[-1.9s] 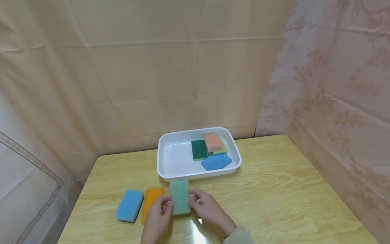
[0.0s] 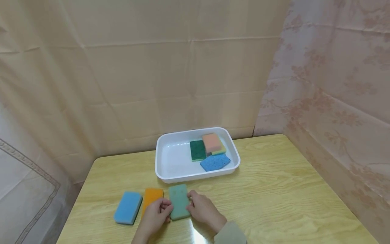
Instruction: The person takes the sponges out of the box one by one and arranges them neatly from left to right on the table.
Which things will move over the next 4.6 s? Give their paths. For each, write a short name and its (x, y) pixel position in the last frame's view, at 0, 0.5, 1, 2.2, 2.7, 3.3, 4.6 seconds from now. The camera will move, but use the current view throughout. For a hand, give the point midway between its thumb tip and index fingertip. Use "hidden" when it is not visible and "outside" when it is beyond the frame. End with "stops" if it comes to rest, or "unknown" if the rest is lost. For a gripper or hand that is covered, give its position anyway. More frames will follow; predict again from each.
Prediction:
left hand: (174, 206) (174, 205) (173, 204) (188, 161) (188, 148) (189, 144) (192, 147)
right hand: (187, 202) (187, 202) (188, 201) (198, 155) (198, 146) (198, 142) (198, 146)

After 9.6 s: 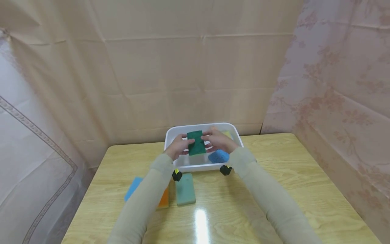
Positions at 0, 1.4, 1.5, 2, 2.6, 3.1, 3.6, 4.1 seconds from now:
dark green scouring sponge: (196, 143) (202, 145) (202, 145) (202, 146) (203, 150) (205, 156) (207, 165) (208, 171)
left hand: (192, 138) (195, 139) (195, 140) (195, 141) (197, 144) (197, 150) (200, 158) (201, 165)
right hand: (202, 136) (207, 139) (208, 140) (208, 141) (210, 144) (211, 151) (214, 158) (215, 165)

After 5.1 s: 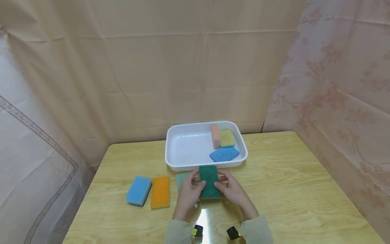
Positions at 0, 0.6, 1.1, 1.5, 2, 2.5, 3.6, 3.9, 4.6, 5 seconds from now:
left hand: (202, 174) (204, 179) (204, 180) (204, 180) (203, 181) (204, 180) (210, 175) (213, 173) (216, 164) (219, 157)
right hand: (216, 177) (216, 178) (215, 179) (215, 180) (214, 180) (214, 180) (222, 174) (225, 167) (232, 151) (231, 149)

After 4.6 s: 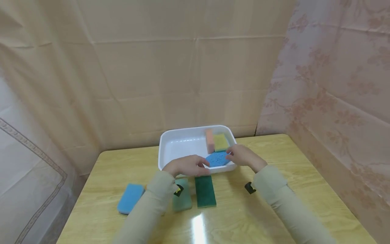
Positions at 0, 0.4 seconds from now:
left hand: (210, 169) (213, 161)

